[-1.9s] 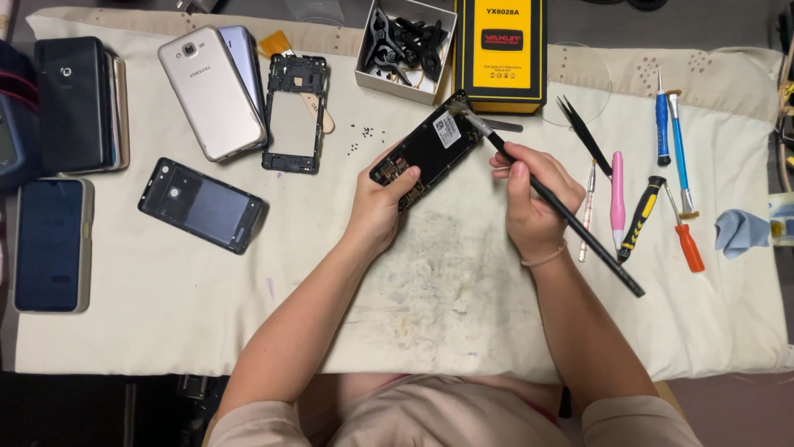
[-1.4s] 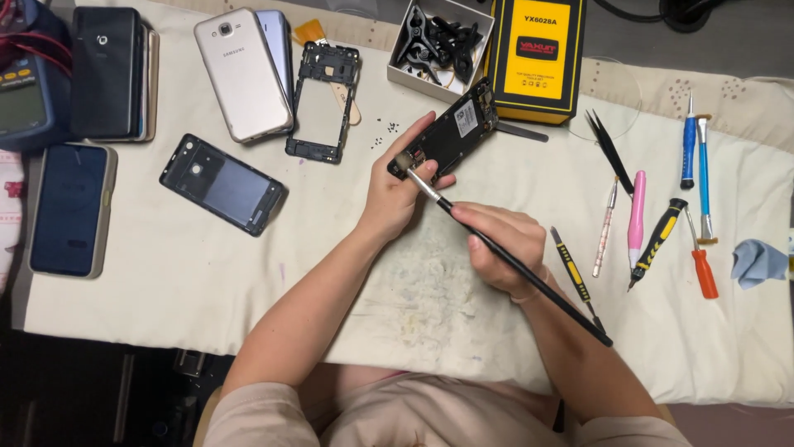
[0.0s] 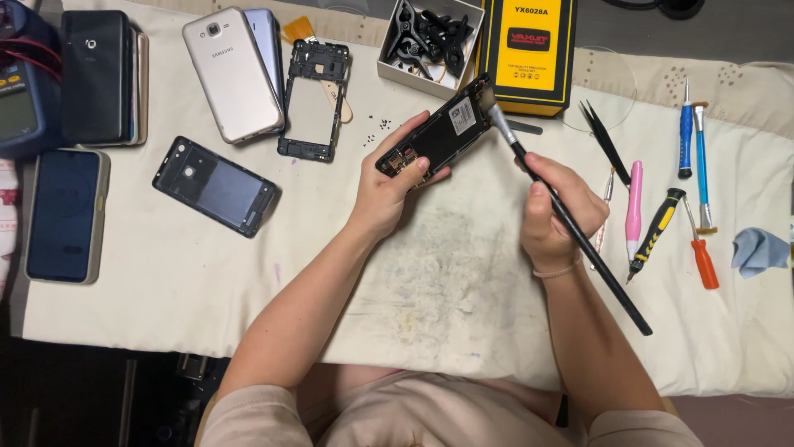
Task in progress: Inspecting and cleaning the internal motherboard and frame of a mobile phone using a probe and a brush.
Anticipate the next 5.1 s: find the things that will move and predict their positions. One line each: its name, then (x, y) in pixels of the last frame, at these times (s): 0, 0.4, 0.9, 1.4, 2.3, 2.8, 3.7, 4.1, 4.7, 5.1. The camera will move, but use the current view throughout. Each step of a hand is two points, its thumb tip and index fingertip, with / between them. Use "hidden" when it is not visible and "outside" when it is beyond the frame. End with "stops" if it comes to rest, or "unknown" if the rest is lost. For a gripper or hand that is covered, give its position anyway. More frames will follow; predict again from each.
opened phone with exposed motherboard: (438, 135) (429, 129) (425, 119) (432, 122) (452, 137) (453, 138) (452, 135) (453, 134) (446, 130) (442, 129)
long black-handled brush: (564, 214) (562, 220) (531, 239) (516, 264) (494, 266) (494, 260) (483, 267) (477, 277) (481, 270) (481, 272)
left hand: (430, 160)/(424, 115) (419, 152)/(413, 106) (407, 139)/(398, 98) (359, 117)/(408, 96) (397, 130)/(434, 110) (401, 142)/(435, 111) (396, 145)/(428, 110) (397, 145)/(430, 110) (389, 144)/(423, 107) (384, 144)/(415, 107)
right hand: (541, 180)/(530, 158) (534, 181)/(525, 163) (497, 185)/(502, 178) (463, 213)/(454, 203) (448, 219)/(443, 193) (452, 215)/(447, 191) (442, 225)/(437, 199) (434, 229)/(427, 205) stops

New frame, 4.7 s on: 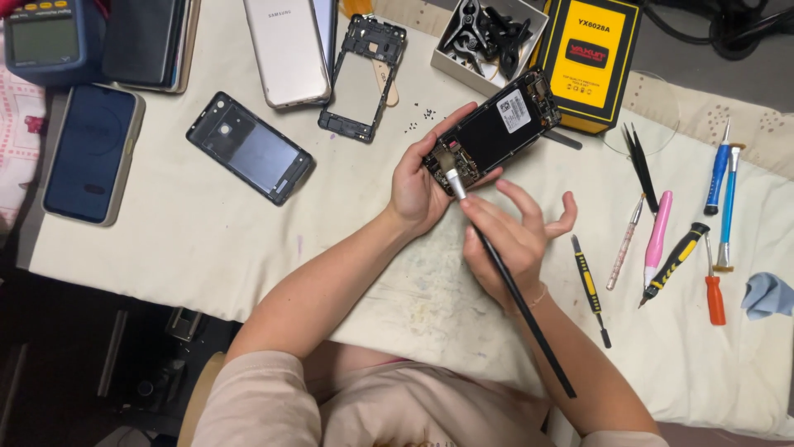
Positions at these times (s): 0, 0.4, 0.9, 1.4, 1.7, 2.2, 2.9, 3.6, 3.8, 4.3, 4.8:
opened phone with exposed motherboard: (491, 130) (487, 129) (484, 127) (472, 118) (474, 121) (480, 130) (483, 137) (502, 152) (499, 148) stops
long black-handled brush: (509, 273) (507, 275) (500, 288) (527, 295) (558, 289) (609, 256) (573, 254) (542, 276) (566, 268) (554, 290) (549, 291)
left hand: (432, 135)/(472, 104) (427, 135)/(463, 103) (422, 133)/(461, 100) (395, 115)/(445, 94) (459, 145)/(449, 99) (466, 150)/(461, 108) (469, 156)/(468, 113) (484, 173)/(493, 133) (480, 169)/(490, 132) (478, 166)/(489, 120) (476, 171)/(489, 129)
right hand: (465, 228)/(460, 205) (467, 227)/(461, 204) (452, 238)/(444, 222) (477, 238)/(466, 230) (501, 226)/(491, 223) (562, 183)/(554, 172) (542, 190)/(541, 177) (496, 226)/(497, 213) (533, 212)/(525, 197) (504, 226)/(499, 214) (502, 229)/(496, 218)

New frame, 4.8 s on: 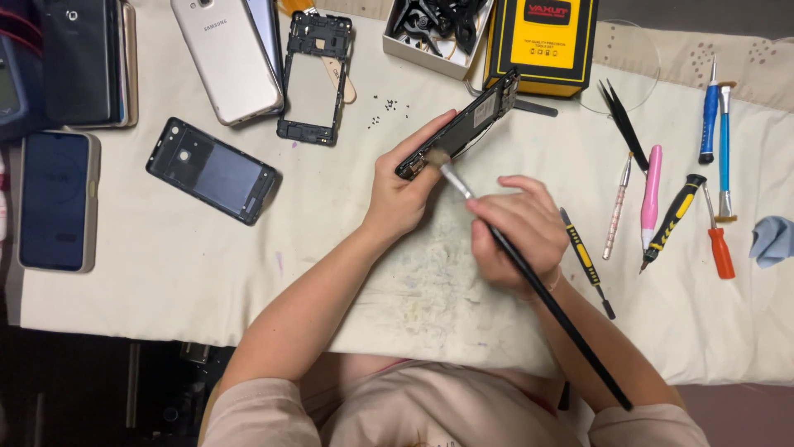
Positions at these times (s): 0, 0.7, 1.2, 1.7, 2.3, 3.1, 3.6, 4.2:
opened phone with exposed motherboard: (462, 128) (459, 143) (457, 142) (452, 141) (442, 130) (443, 127) (442, 141) (437, 139)
long black-handled brush: (531, 278) (508, 257) (548, 241) (614, 242) (605, 245) (570, 263) (518, 267) (487, 256)
left hand: (444, 158)/(449, 113) (432, 145)/(445, 111) (433, 145)/(446, 116) (426, 143)/(439, 117) (416, 136)/(427, 107) (413, 134)/(424, 106) (408, 146)/(425, 111) (389, 165)/(424, 109)
right hand: (474, 218)/(467, 207) (462, 211)/(456, 190) (499, 179)/(501, 157) (524, 174)/(518, 165) (521, 179)/(509, 161) (488, 197)/(474, 184) (474, 224)/(465, 209) (455, 239)/(448, 228)

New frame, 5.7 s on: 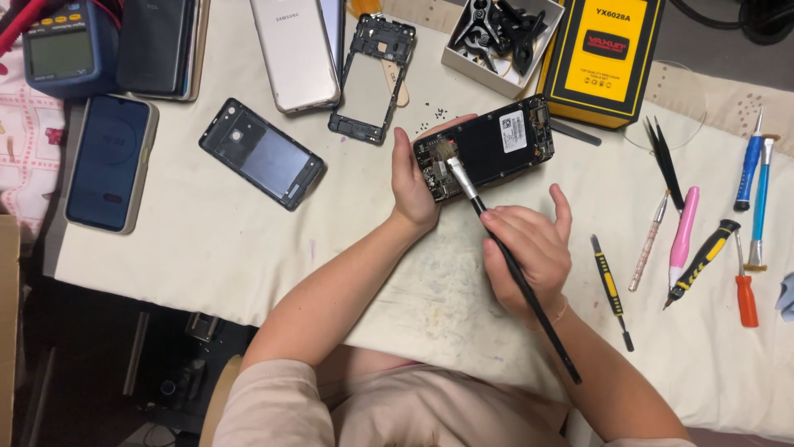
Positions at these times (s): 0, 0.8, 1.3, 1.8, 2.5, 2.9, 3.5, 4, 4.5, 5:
opened phone with exposed motherboard: (484, 149) (470, 125) (498, 160) (509, 170) (529, 178) (519, 174) (490, 146) (496, 151) (485, 134) (480, 130)
long black-handled brush: (511, 262) (555, 254) (605, 184) (598, 194) (617, 188) (618, 189) (669, 260) (616, 256) (590, 264) (588, 284)
left hand: (398, 126)/(466, 115) (450, 120)/(450, 101) (462, 135)/(483, 126) (480, 154)/(498, 137) (515, 213)/(524, 147) (501, 198)/(508, 169) (481, 175)/(482, 168) (486, 180)/(484, 177) (478, 160)/(476, 151) (441, 119)/(473, 133)
right hand: (487, 240)/(481, 219) (540, 255)/(545, 220) (532, 183)/(615, 140) (532, 185)/(625, 143) (531, 187)/(641, 144) (545, 184)/(640, 146) (599, 189)/(596, 174) (555, 192)/(555, 177) (536, 206)/(535, 188) (507, 208)/(511, 201)

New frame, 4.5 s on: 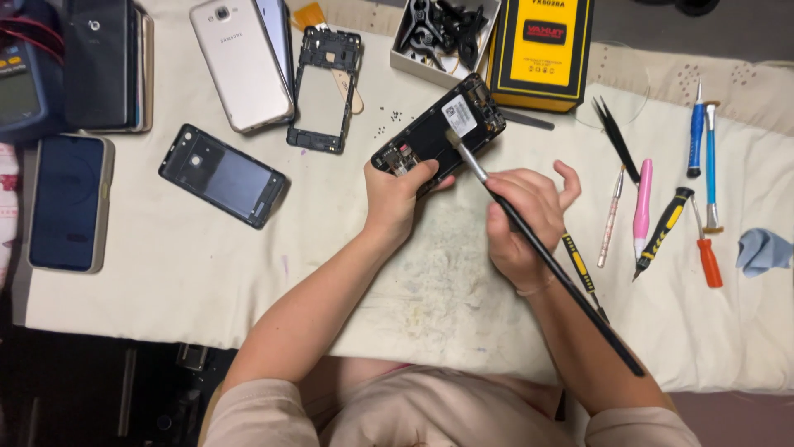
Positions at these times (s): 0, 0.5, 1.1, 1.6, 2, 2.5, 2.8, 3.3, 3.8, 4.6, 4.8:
opened phone with exposed motherboard: (439, 138) (433, 135) (440, 138) (447, 148) (455, 154) (462, 160) (474, 251) (463, 234) (464, 224) stops
long black-handled brush: (545, 252) (546, 270) (543, 277) (586, 241) (589, 241) (626, 232) (767, 178) (713, 222) (699, 224) stops
left hand: (436, 163)/(433, 155) (394, 128)/(428, 138) (395, 131)/(429, 141) (408, 140)/(439, 150) (420, 145)/(445, 159) (429, 145)/(456, 174) (478, 208)/(464, 219) (502, 192)/(470, 177) (466, 224)/(467, 204) (485, 230)/(487, 194) (478, 236)/(484, 193)
right hand: (492, 202)/(490, 184) (467, 207)/(470, 199) (460, 211)/(458, 205) (523, 169)/(525, 162) (526, 167)/(528, 160) (574, 146)/(581, 139) (678, 209)/(687, 258) (654, 247)/(676, 260) (503, 218)/(484, 203) (544, 232)/(522, 201) (508, 220)/(485, 191)

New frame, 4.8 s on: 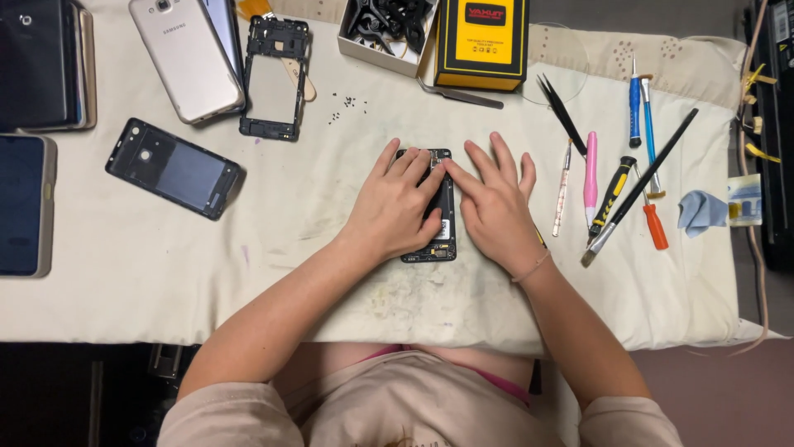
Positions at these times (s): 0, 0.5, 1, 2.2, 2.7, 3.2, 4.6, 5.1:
long black-handled brush: (640, 186) (640, 186) (640, 186) (640, 186) (638, 183) hidden (464, 234) (448, 242)
black plastic phone midframe: (274, 79) (274, 79) (274, 79) (275, 68) (257, 53) (303, 93) (321, 93) (314, 99)
left hand: (439, 209)/(443, 167) (453, 283)/(440, 166) (444, 261)/(441, 155) (281, 109)/(276, 118) (206, 76)/(240, 108) (264, 98)/(351, 144) (305, 138)/(371, 87) (303, 150)/(371, 80)
right hand: (468, 192)/(444, 165) (590, 143)/(604, 148) (676, 160)/(674, 148) (673, 168)/(686, 165) (630, 174)/(645, 191) unknown

